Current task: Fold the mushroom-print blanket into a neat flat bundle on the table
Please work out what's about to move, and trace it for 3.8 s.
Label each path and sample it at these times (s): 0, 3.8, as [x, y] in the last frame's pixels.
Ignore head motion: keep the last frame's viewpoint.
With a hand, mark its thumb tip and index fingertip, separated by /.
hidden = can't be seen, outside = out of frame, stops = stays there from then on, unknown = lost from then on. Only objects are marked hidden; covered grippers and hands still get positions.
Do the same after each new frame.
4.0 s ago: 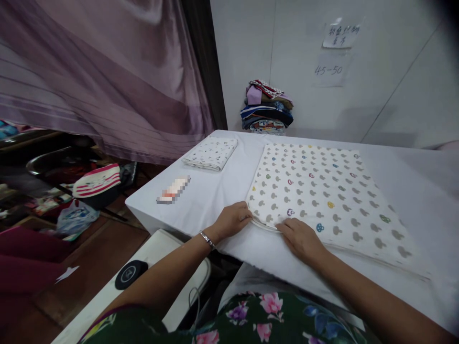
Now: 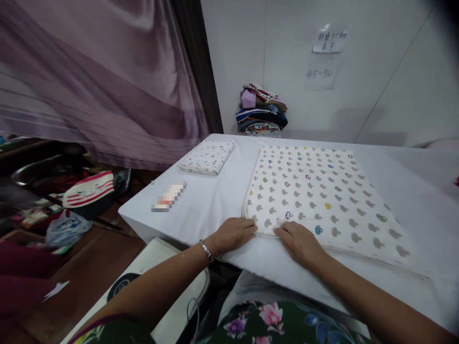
white mushroom-print blanket: [316, 194] [308, 182]
left hand: [254, 233]/[255, 231] [264, 190]/[266, 181]
right hand: [282, 235]/[277, 234] [388, 204]/[396, 200]

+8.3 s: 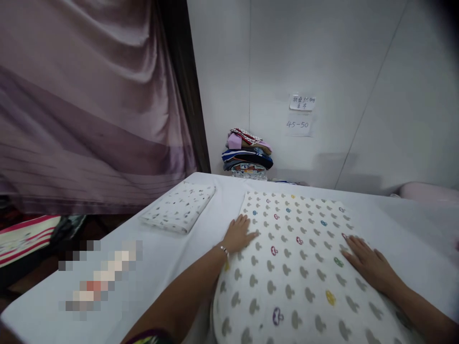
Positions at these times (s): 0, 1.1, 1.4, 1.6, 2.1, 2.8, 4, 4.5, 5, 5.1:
white mushroom-print blanket: [300, 250] [316, 288] [315, 288] [314, 290] [310, 289] [312, 286] [302, 274] [307, 273] [310, 281] [308, 284]
left hand: [256, 234]/[251, 221] [219, 304]/[216, 288] [214, 307]/[215, 312] [213, 312]/[216, 318] [214, 316]/[216, 315] [221, 306]/[218, 310] [218, 300]/[211, 301] [217, 305]/[214, 289] [224, 309]/[217, 313] [225, 308]/[217, 313]
right hand: [346, 256]/[344, 239] outside outside outside outside outside outside outside unknown

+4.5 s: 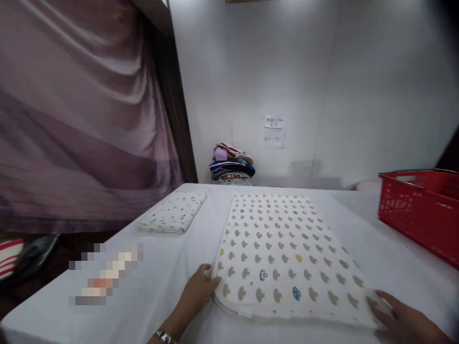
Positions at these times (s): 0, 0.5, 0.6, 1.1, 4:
white mushroom-print blanket: [281, 244] [281, 243] [280, 244] [278, 241] [308, 245]
left hand: [216, 276]/[212, 268] [222, 274]/[216, 280] [223, 272]/[216, 279] [224, 263]/[222, 271] [287, 206]/[282, 201]

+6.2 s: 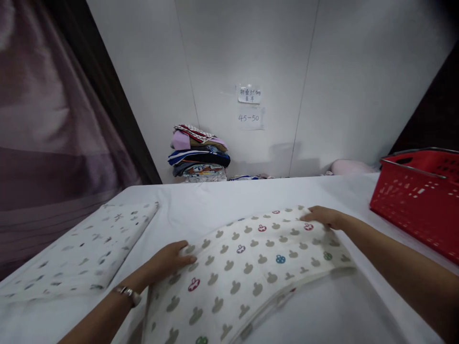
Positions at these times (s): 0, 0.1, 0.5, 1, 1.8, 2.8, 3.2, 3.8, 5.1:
white mushroom-print blanket: [247, 266] [261, 274] [273, 240] [274, 241] [273, 287] [267, 288] [266, 283] [267, 286] [271, 281]
left hand: [196, 253]/[192, 241] [205, 246]/[202, 235] [227, 218]/[224, 209] [230, 292]/[237, 267] outside/[260, 318] [405, 332]/[409, 327] [405, 338]/[404, 335] outside [298, 336]/[309, 332]
right hand: [301, 219]/[300, 219] [321, 225]/[318, 225] [323, 215]/[329, 212] [359, 248]/[360, 240] [421, 333]/[402, 312] outside outside outside outside/[422, 335]

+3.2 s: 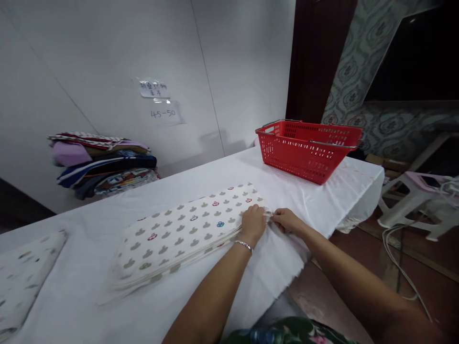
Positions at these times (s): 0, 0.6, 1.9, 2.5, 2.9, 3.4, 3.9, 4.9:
white mushroom-print blanket: [195, 230] [196, 231] [199, 228] stops
left hand: [262, 214]/[263, 213] [265, 219]/[266, 219] [217, 243]/[224, 238] [221, 244]/[222, 239] [221, 243]/[223, 240] [219, 238]/[221, 242] [220, 242]/[223, 237] [221, 242]/[221, 246]
right hand: [270, 219]/[275, 221] [273, 219]/[276, 218] [272, 217]/[271, 210] [246, 229]/[242, 232] [242, 232]/[237, 233] [242, 231]/[238, 234] [242, 231]/[238, 233] [247, 232]/[245, 236]

